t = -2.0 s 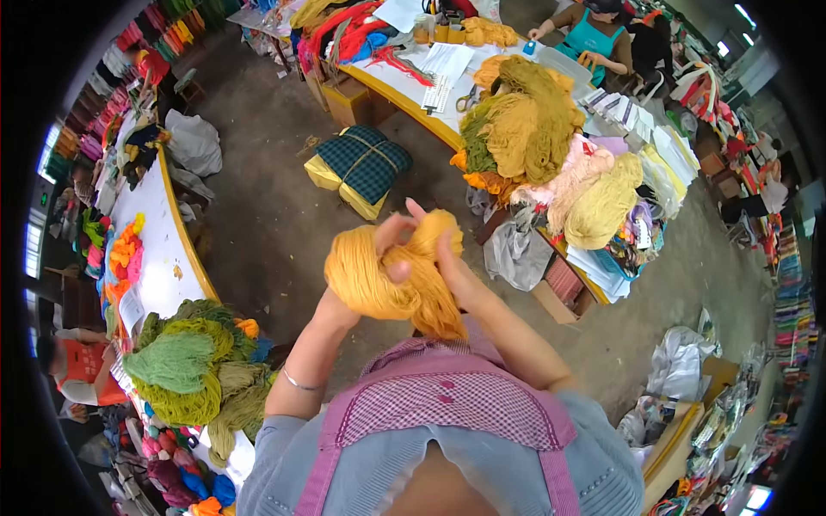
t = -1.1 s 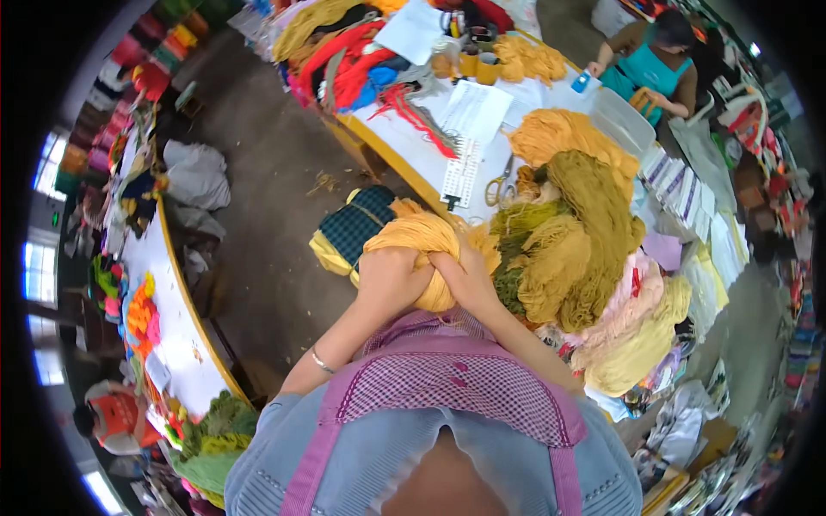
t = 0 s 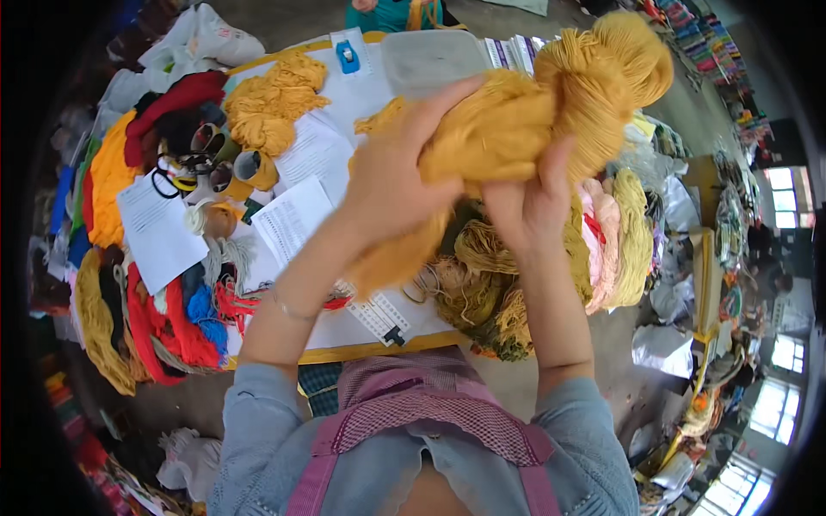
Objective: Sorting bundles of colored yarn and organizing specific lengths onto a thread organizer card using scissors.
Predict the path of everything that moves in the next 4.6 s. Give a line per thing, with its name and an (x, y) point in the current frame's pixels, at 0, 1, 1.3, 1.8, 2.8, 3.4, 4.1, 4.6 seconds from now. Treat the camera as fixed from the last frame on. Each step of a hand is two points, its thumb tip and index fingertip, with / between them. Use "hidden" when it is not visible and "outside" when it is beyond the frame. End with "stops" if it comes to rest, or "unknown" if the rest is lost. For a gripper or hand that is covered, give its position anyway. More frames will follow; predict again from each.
loose yellow thread strand: hidden hidden hidden (291, 332) (291, 332) (291, 332) (271, 342) (352, 321)
left hand: (461, 181)/(465, 83) (315, 398)/(305, 396) (316, 377)/(309, 365) (297, 363)/(289, 353) (304, 330)/(297, 325) (302, 343)/(296, 338) (325, 324)/(327, 317) (331, 319)/(332, 299)
right hand: (571, 136)/(513, 91) (451, 381)/(453, 380) (563, 387)/(562, 383) (420, 371)/(420, 368) (405, 340)/(403, 335) (418, 320)/(416, 314) (370, 294)/(377, 280) (361, 323)/(368, 325)

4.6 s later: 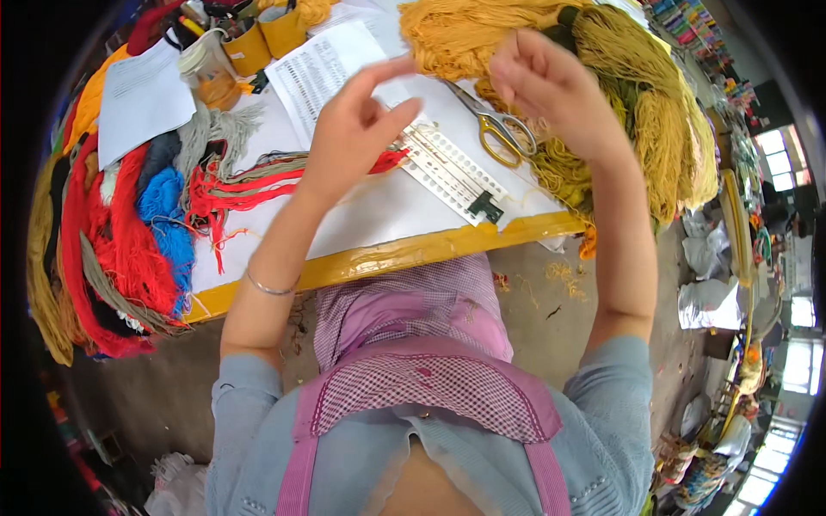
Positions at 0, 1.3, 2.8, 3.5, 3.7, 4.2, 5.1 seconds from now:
white thread organizer card with threads: (445, 168) (383, 182) (393, 157) (343, 142) (393, 210) (400, 218) (422, 164)
dark green binder clip: (485, 208) (485, 208) (444, 242) (451, 234) (500, 175) (420, 132) (424, 68)
printed color chart sheet: (325, 75) (325, 75) (325, 75) (325, 75) (325, 75) (325, 75) (359, 74)
loose yellow thread strand: (452, 110) (297, 225) hidden (519, 191) stops
left hand: (410, 111)/(412, 87) (271, 252)/(279, 233) (356, 113)/(355, 102) (292, 118)/(292, 111) (376, 150)/(379, 145) (399, 172)/(396, 179) (315, 80)/(310, 80)
right hand: (491, 65)/(500, 81) (413, 189)/(424, 160) (445, 202)/(447, 198) (471, 234)/(458, 240) (515, 196)/(521, 178) (436, 131)/(450, 111) (438, 150)/(432, 143)

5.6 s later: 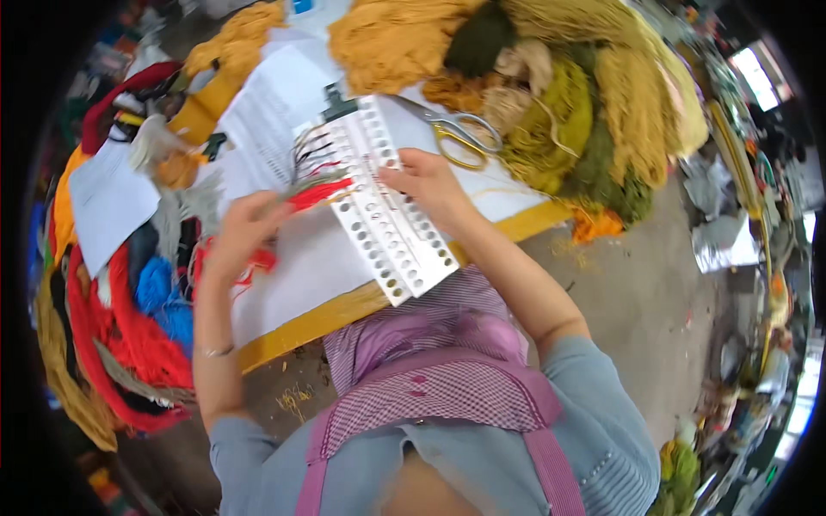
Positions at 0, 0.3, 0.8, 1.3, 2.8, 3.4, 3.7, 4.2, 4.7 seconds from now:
olive-mustard yarn skein: (581, 19) (581, 19) (581, 19) (581, 19) (649, 11) (670, 269) (435, 325) (258, 387) (317, 323)
dark green binder clip: (337, 103) (351, 133) stops
loose yellow thread strand: (503, 193) (503, 193) (578, 270) (625, 367) hidden hidden hidden hidden hidden
left hand: (284, 207)/(286, 211) (187, 205)/(190, 193) (368, 179)/(375, 173) (561, 364)/(580, 347) (332, 283)/(344, 277) (550, 367)/(555, 267) (390, 366)/(436, 319) (198, 399)/(208, 339) (225, 349)/(259, 316)
right hand: (383, 174)/(379, 171) (425, 181)/(439, 167) (599, 261)/(600, 269) (690, 369)/(674, 357) (699, 22)/(686, 8) (806, 172)/(787, 120) (507, 201)/(466, 146) (334, 385)/(283, 333) (359, 263)/(350, 246)

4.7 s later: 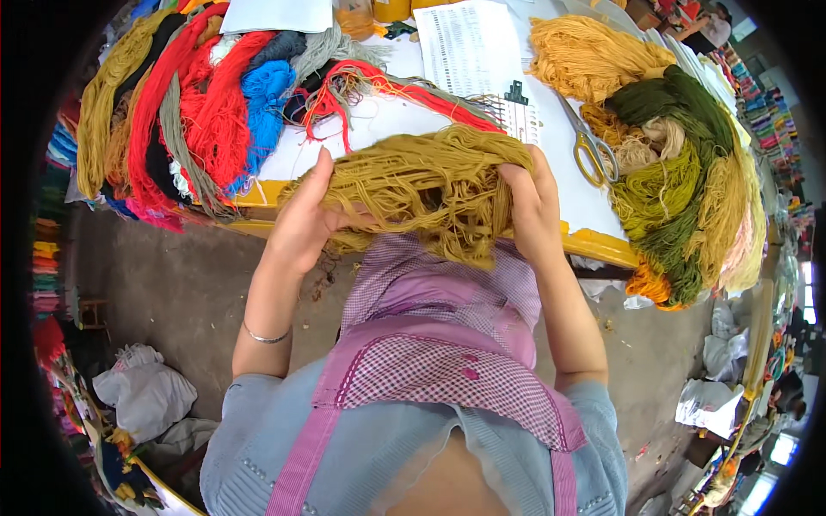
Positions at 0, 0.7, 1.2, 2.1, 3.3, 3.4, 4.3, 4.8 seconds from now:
olive-mustard yarn skein: (426, 191) (437, 192) (479, 198) (449, 193) (466, 169) (466, 169) (601, 243) (661, 287)
left hand: (328, 148)/(375, 150) (375, 196)/(407, 166) (434, 183)/(433, 202) (479, 86)/(469, 87) (459, 187)/(456, 178) (460, 198)/(461, 190) (525, 279)/(553, 218) (602, 211)/(615, 218)
right hand: (503, 166)/(500, 153) (492, 229)/(493, 161) (531, 193)/(517, 154) (485, 150)/(494, 128) (475, 174)/(507, 121) (484, 176)/(507, 120) (669, 273)/(627, 180) (675, 317)/(697, 288)

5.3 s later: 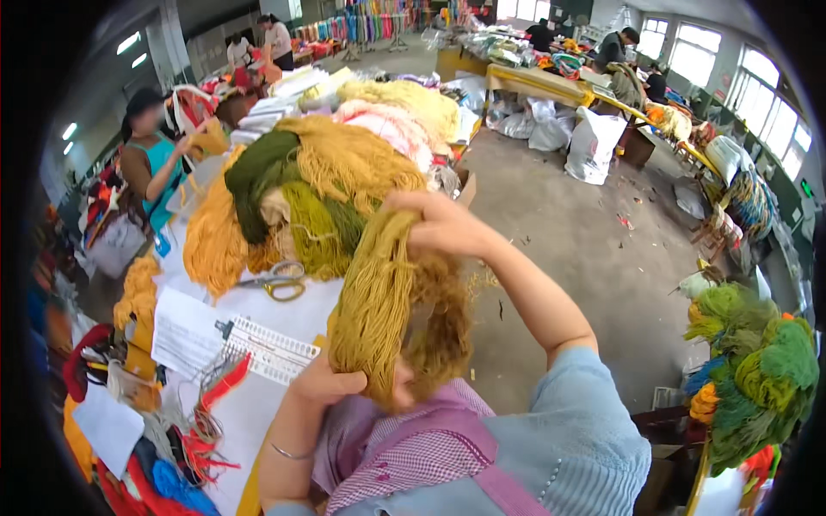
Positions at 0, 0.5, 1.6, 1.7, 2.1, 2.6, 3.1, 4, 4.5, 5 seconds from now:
olive-mustard yarn skein: (394, 303) (357, 301) (394, 298) (393, 296) (365, 261) (391, 291) (391, 310) (284, 403) outside (223, 457)
gold-handled scissors: (275, 281) (275, 281) (275, 281) (275, 281) (275, 281) (275, 281) (275, 281) (275, 281) (274, 283) (284, 297)
left hand: (357, 385)/(397, 349) (290, 259)/(324, 228) (405, 296)/(396, 258) (399, 287)/(391, 250) (410, 233)/(382, 172) (355, 281)/(342, 233) (298, 303)/(268, 267) (168, 430)/(190, 317) unknown
right hand: (403, 242)/(388, 212) (429, 372)/(407, 352) (384, 234)/(347, 243) (389, 237)/(357, 244) (380, 373)/(362, 360) (469, 237)/(474, 210) (496, 234)/(518, 197) (444, 337)/(412, 324) (291, 281)/(287, 274) (294, 324)/(290, 315)

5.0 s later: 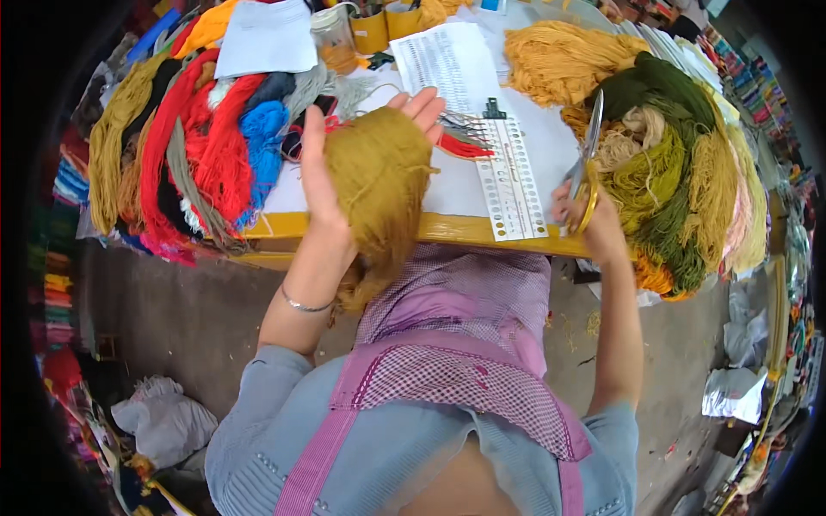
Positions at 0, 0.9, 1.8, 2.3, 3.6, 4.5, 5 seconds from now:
olive-mustard yarn skein: (378, 187) (447, 186) (493, 205) (454, 250) (424, 207) (379, 213) (408, 194)
gold-handled scissors: (585, 178) (544, 222) (644, 274) (661, 264) (495, 256) (524, 258) (459, 283)
left hand: (313, 104)/(412, 94) (416, 106)/(493, 118) (573, 234)/(578, 165) (391, 235)/(377, 154) (379, 123)/(446, 110) (295, 144)/(388, 103) (353, 124)/(430, 105)
right hand: (564, 200)/(564, 189) (508, 253)/(519, 242) (593, 286)/(629, 242) (606, 263)/(621, 252) (493, 292)/(493, 292) (506, 297)/(494, 268) (474, 310)/(460, 319)

